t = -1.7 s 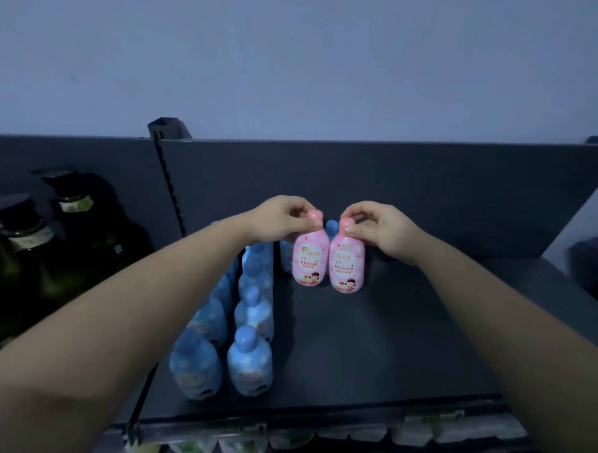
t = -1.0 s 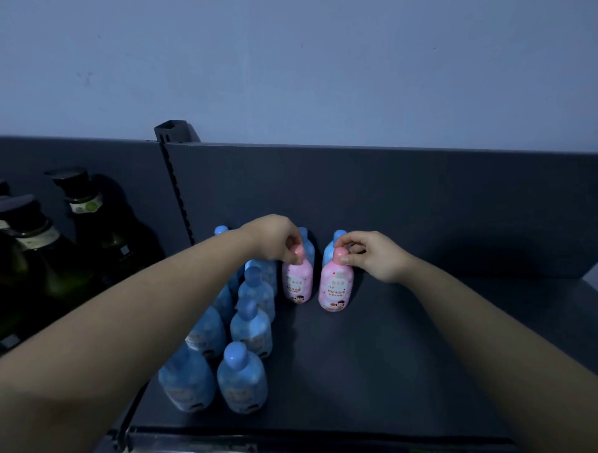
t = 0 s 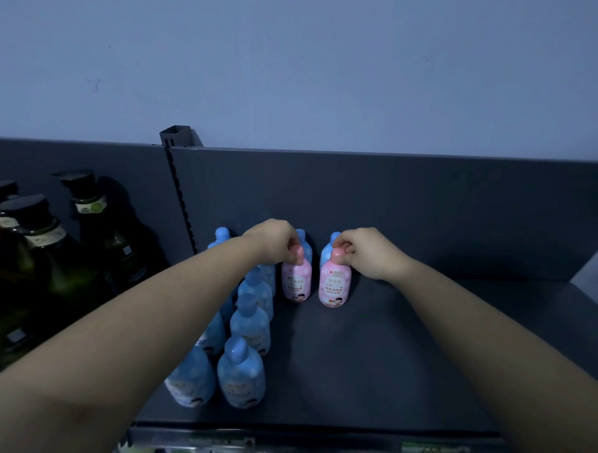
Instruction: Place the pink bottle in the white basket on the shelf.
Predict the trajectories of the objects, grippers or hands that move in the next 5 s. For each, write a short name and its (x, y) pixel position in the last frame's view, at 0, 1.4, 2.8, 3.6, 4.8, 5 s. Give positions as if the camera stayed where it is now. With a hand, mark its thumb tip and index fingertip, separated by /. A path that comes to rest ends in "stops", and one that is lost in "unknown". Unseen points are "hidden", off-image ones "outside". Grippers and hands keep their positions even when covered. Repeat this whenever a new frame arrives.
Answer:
pink bottle: (296, 277) (297, 279) (317, 294) hidden hidden hidden
pink bottle: (335, 281) (336, 282) (352, 307) hidden hidden hidden
left hand: (301, 261)/(291, 255) (305, 261)/(294, 252) (214, 266)/(181, 206) unknown
right hand: (336, 256)/(335, 250) (341, 261)/(333, 251) (267, 245)/(256, 192) outside unknown

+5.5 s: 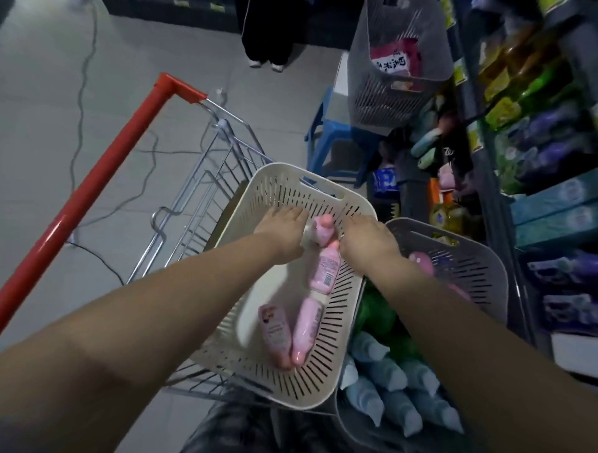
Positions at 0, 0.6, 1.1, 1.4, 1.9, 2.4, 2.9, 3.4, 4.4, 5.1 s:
pink bottle: (322, 230) (326, 228) (307, 223) (307, 226) (296, 232) (284, 213) (363, 213) outside hidden hidden
pink bottle: (325, 269) (325, 269) (311, 282) (317, 260) (315, 250) (314, 219) (412, 240) outside hidden hidden
left hand: (304, 244)/(308, 203) (326, 224)/(330, 217) (309, 221)/(315, 210) (306, 228)/(315, 220) (299, 227)/(302, 220) (298, 204)/(298, 193) (391, 178)/(399, 167) outside unknown
right hand: (347, 240)/(345, 221) (332, 247)/(335, 242) (306, 253)/(314, 244) (317, 235)/(330, 227) (322, 240)/(317, 240) (331, 211)/(328, 190) (441, 215)/(444, 186) outside unknown

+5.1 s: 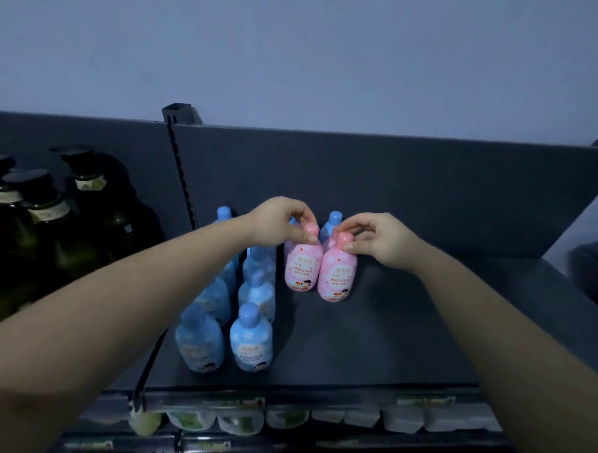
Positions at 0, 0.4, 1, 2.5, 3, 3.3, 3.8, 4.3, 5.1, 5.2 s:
pink bottle: (303, 263) (321, 270) (328, 278) (327, 281) (325, 282) (338, 286) (338, 286) (338, 286) hidden hidden
pink bottle: (337, 272) (354, 275) (358, 279) (360, 279) (360, 279) (378, 288) (378, 288) (378, 288) hidden hidden
left hand: (316, 241)/(312, 229) (311, 257)/(305, 247) (312, 261)/(303, 249) (309, 262)/(301, 244) (310, 262)/(301, 242) (305, 249)/(295, 225) (250, 242)/(218, 199) (97, 340)/(27, 286) unknown
right hand: (347, 251)/(339, 235) (341, 262)/(334, 249) (341, 260)/(334, 248) (346, 252)/(340, 249) (345, 259)/(341, 254) (340, 258)/(334, 233) (275, 247)/(267, 186) (142, 309)/(120, 236) unknown

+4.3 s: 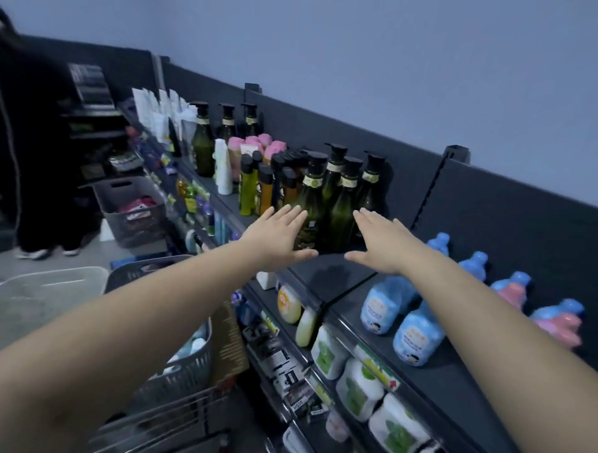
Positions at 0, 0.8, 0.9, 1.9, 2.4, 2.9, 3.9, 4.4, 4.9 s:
pink bottle: hidden (26, 404) (26, 404) (26, 404) (26, 404) (21, 426) outside outside (27, 275)
pink bottle: hidden (43, 386) (43, 386) (43, 386) (63, 387) (68, 384) (9, 336) outside (33, 273)
left hand: (317, 251)/(305, 208) outside outside outside (24, 417)/(49, 397) (31, 418)/(36, 419) (5, 369)/(5, 368) outside/(4, 297) (26, 259)/(57, 269)
right hand: (344, 251)/(356, 206) (75, 287)/(51, 243) (55, 292)/(31, 249) (37, 370)/(11, 349) (44, 426)/(38, 429) (50, 415)/(53, 406) (24, 333)/(20, 327) outside (58, 244)/(52, 240)

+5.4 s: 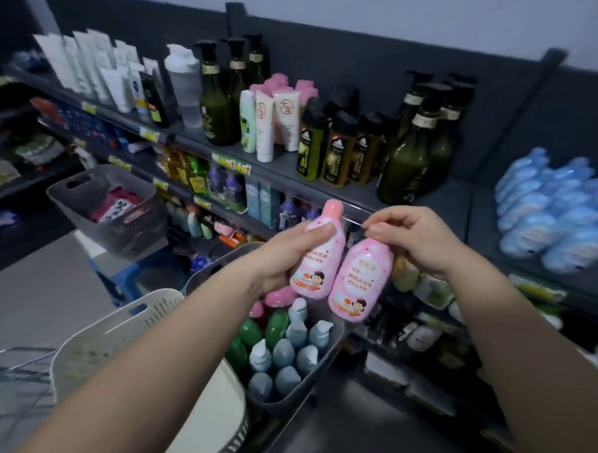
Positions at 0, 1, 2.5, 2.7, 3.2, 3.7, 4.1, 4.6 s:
pink bottle: (319, 254) outside outside outside outside outside outside outside
pink bottle: (361, 277) outside outside outside outside outside outside outside
left hand: (335, 231)/(336, 234) outside outside outside outside outside outside outside
right hand: (366, 231)/(363, 226) outside outside outside outside outside outside outside

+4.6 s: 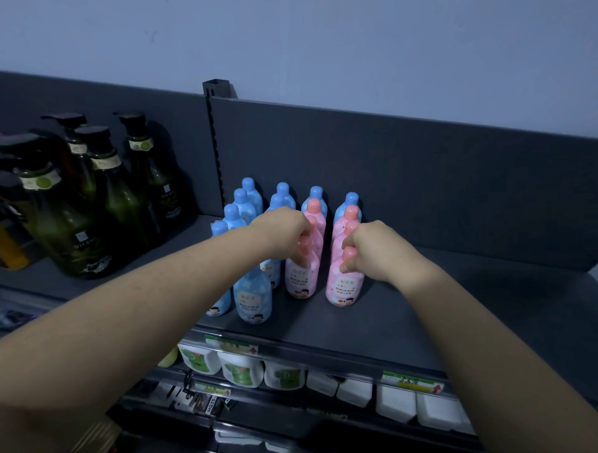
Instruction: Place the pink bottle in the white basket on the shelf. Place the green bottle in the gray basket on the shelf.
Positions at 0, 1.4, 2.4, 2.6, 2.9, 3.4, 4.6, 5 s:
left hand: (310, 261)/(299, 244) (308, 235)/(297, 198) (4, 342)/outside outside outside outside outside outside
right hand: (344, 264)/(360, 261) (325, 250)/(328, 196) (101, 299)/(57, 230) outside outside outside outside outside

